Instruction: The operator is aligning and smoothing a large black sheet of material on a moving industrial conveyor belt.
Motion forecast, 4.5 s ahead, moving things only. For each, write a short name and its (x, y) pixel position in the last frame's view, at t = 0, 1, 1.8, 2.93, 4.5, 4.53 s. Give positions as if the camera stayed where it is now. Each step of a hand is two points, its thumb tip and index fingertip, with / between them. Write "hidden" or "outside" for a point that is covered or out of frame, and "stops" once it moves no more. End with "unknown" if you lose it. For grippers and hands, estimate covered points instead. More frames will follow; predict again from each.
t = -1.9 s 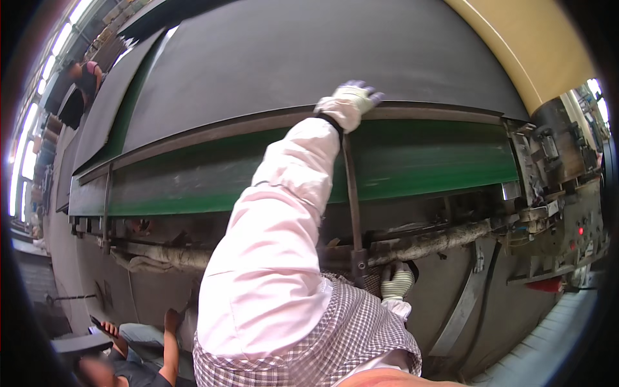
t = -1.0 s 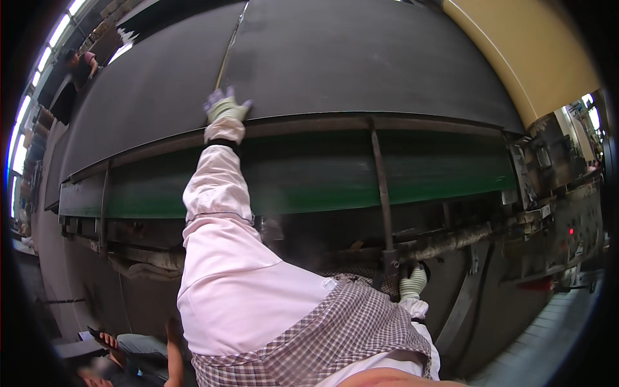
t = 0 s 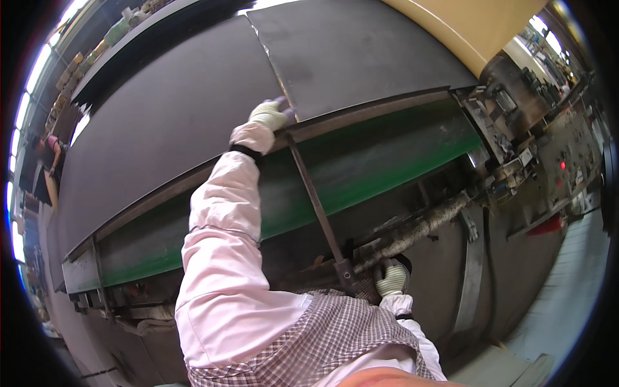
large black sheet: (169, 126) (232, 90) (347, 55) (242, 87) (382, 55) (382, 55)
large black sheet: hidden hidden hidden (93, 171) (210, 102) (212, 99)
left hand: (294, 111)/(283, 98) (214, 146)/(200, 148) (341, 111)/(318, 106) (231, 139)/(221, 133) (350, 112)/(338, 107) (346, 113)/(335, 104)

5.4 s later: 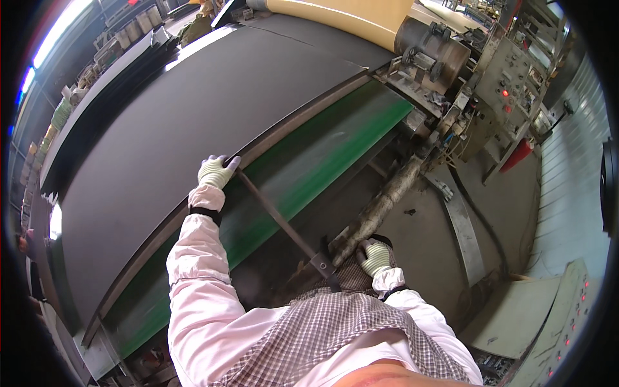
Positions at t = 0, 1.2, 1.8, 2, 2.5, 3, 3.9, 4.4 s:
large black sheet: (179, 131) (195, 126) (210, 119) (265, 75) stops
large black sheet: hidden (74, 268) (74, 268) (80, 251) (92, 223) (153, 154) (163, 149) (214, 101)
left hand: (239, 159)/(225, 157) (169, 204)/(162, 202) (154, 212)/(141, 211) (153, 221)/(143, 219) (200, 173)/(188, 177) (251, 133)/(241, 135) (179, 194)/(172, 195) (242, 150)/(228, 154)
right hand: (358, 253)/(362, 246) (362, 248)/(364, 244) (368, 246)/(372, 239) (368, 245)/(371, 239) (362, 250)/(366, 242) stops

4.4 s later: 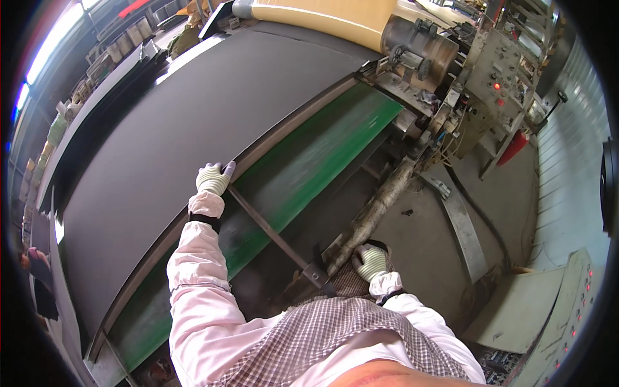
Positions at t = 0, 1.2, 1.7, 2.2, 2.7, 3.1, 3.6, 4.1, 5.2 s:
large black sheet: (193, 121) (144, 186) (145, 181) (251, 81) (251, 81) (251, 81) (251, 81) (251, 81) hidden
large black sheet: (60, 281) (60, 281) (60, 281) (84, 257) (117, 203) (136, 174) (153, 161) (184, 140) (207, 125)
left hand: (232, 163)/(219, 167) (169, 216)/(163, 215) (149, 232)/(137, 232) (180, 201)/(171, 200) (232, 154)/(223, 155) (156, 220)/(145, 222) (157, 218)/(147, 222) (210, 177)/(199, 177) (193, 188)/(193, 179)
right hand: (354, 259)/(358, 250) (362, 251)/(364, 245) (366, 251)/(370, 244) (361, 253)/(364, 247) (358, 256)/(361, 251) stops

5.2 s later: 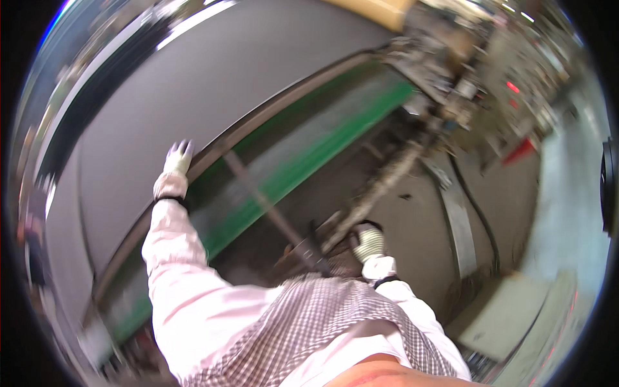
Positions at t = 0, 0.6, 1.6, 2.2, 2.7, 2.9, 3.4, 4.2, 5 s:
large black sheet: (208, 87) (178, 111) (316, 30) (316, 30) (316, 30) (316, 30) hidden hidden hidden
large black sheet: (66, 237) (66, 237) hidden (174, 106) (154, 126) (158, 121) (207, 73) (182, 113) (203, 91)
large black sheet: hidden hidden hidden hidden hidden hidden (54, 255) (54, 255) (68, 245)
left hand: (190, 153)/(190, 143) (177, 164)/(169, 161) (200, 131)/(197, 131) (177, 141)/(168, 134) (159, 181)/(154, 183) (182, 164)/(173, 168) (251, 118)/(231, 124) (160, 181)/(152, 177) (141, 204)/(130, 200)
right hand: (352, 237)/(355, 232) (363, 230)/(367, 223) (342, 232)/(347, 226) (347, 235)/(350, 227) (354, 233)/(358, 228) (353, 233)/(358, 227) (350, 238)/(354, 231) (359, 230)/(361, 224) (364, 229)/(369, 221)

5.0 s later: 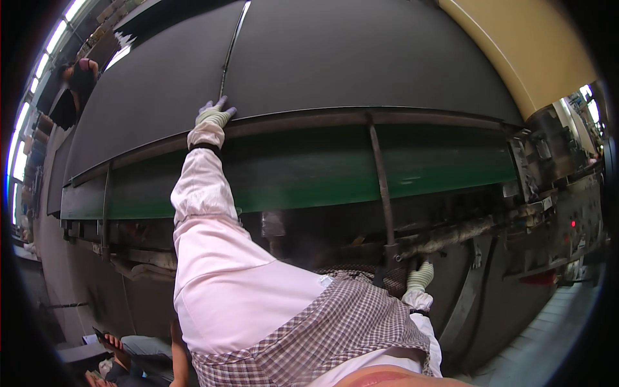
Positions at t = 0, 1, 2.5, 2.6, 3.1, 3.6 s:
large black sheet: (150, 87) (291, 53) (379, 52) (389, 49) (407, 47) (349, 58)
left hand: (235, 109)/(223, 98) (388, 98)/(370, 89) (336, 96)/(320, 95) (348, 96)/(331, 95) (417, 108)/(400, 101) (273, 99)/(262, 93)

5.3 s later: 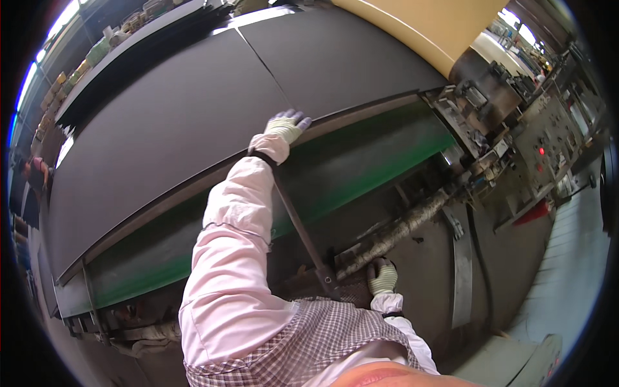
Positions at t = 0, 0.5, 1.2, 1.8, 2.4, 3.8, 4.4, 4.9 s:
large black sheet: (164, 126) (200, 105) (251, 87) (244, 91) (215, 109) (320, 74) stops
large black sheet: hidden hidden hidden (70, 203) (70, 203) (145, 150) (198, 109) (219, 101)
left hand: (305, 126)/(298, 117) (175, 169)/(167, 168) (275, 133)/(263, 130) (334, 117)/(329, 112) (191, 165)/(182, 162) (260, 132)/(254, 136) (265, 132)/(263, 123) (216, 153)/(209, 151)

